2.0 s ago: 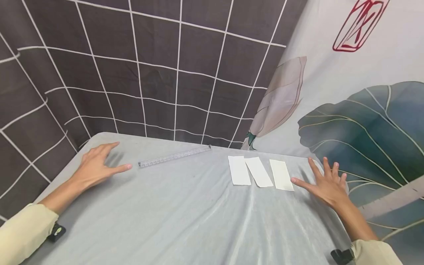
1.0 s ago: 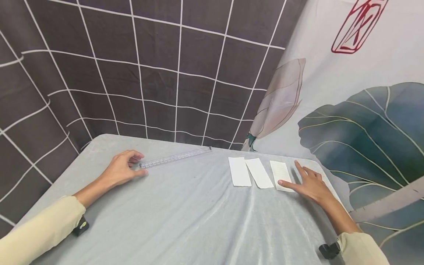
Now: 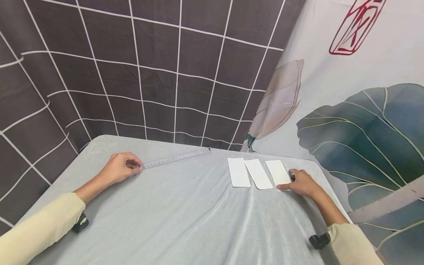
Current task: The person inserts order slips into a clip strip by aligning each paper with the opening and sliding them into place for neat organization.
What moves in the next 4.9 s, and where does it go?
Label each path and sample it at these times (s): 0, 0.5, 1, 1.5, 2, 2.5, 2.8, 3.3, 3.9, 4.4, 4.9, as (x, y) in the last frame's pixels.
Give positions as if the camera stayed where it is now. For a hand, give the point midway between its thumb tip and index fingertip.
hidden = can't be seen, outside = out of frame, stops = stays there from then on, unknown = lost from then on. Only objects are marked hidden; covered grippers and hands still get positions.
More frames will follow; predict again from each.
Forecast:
white paper order slip: (279, 174) (280, 175) (281, 174) (281, 171) (276, 166) (266, 163) (259, 162) (251, 162) (240, 161) (233, 161) (226, 161)
right hand: (289, 181) (291, 179) (293, 177) (293, 174) (289, 168) (277, 164) (270, 162) (262, 161) (251, 161) (244, 162) (237, 162)

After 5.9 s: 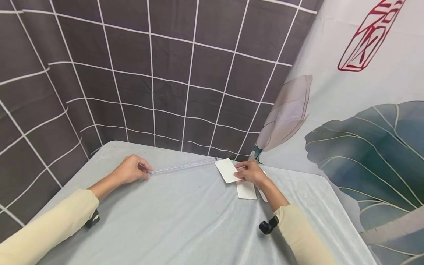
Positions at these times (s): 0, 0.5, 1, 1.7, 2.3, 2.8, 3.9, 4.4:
white paper order slip: (228, 170) (224, 171) (219, 172) (215, 172) (213, 173) (211, 173) (204, 175) (201, 175)
right hand: (238, 172) (233, 172) (229, 173) (224, 173) (221, 173) (219, 173) (211, 175) (207, 175)

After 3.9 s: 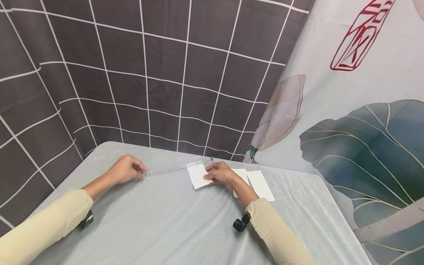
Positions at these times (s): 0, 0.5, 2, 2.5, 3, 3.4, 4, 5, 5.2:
white paper order slip: (199, 174) (196, 175) (182, 178) (177, 180) (173, 181) (168, 183) (164, 184) stops
right hand: (207, 175) (203, 175) (190, 177) (185, 179) (181, 180) (176, 181) (172, 182) (193, 179) (200, 179)

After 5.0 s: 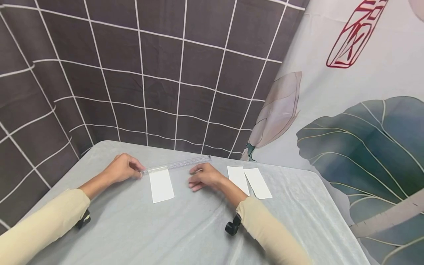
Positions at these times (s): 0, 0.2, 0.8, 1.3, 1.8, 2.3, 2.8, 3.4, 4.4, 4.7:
right hand: (191, 178) (198, 178) (216, 174) (227, 174) (237, 173) (246, 174) (256, 175) (265, 178) stops

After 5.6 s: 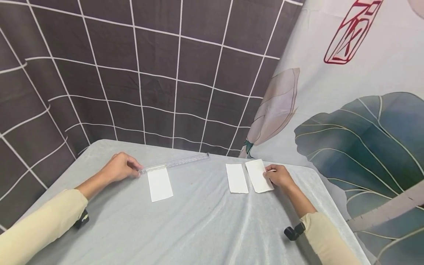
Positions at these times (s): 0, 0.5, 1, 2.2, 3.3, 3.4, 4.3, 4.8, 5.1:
curled white paper order slip: (259, 176) (257, 171) (248, 169) (223, 165) (217, 165) (217, 165) (214, 165) stops
right hand: (270, 174) (266, 171) (258, 170) (231, 166) (225, 165) (225, 165) (222, 163) stops

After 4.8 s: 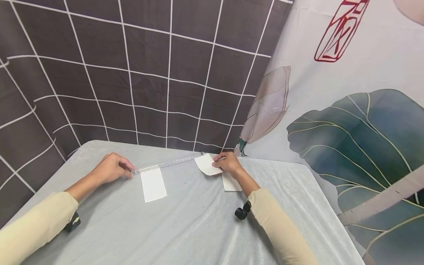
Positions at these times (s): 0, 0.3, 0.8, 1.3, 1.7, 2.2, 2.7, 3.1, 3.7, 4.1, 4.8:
curled white paper order slip: (207, 164) (207, 164) (204, 165) (203, 165) (198, 166) (195, 166) (193, 167) (189, 168) (185, 169) (182, 170) (178, 172)
right hand: (216, 163) (215, 163) (211, 163) (210, 163) (206, 164) (203, 164) (200, 165) (197, 166) (192, 167) (189, 168) (184, 169)

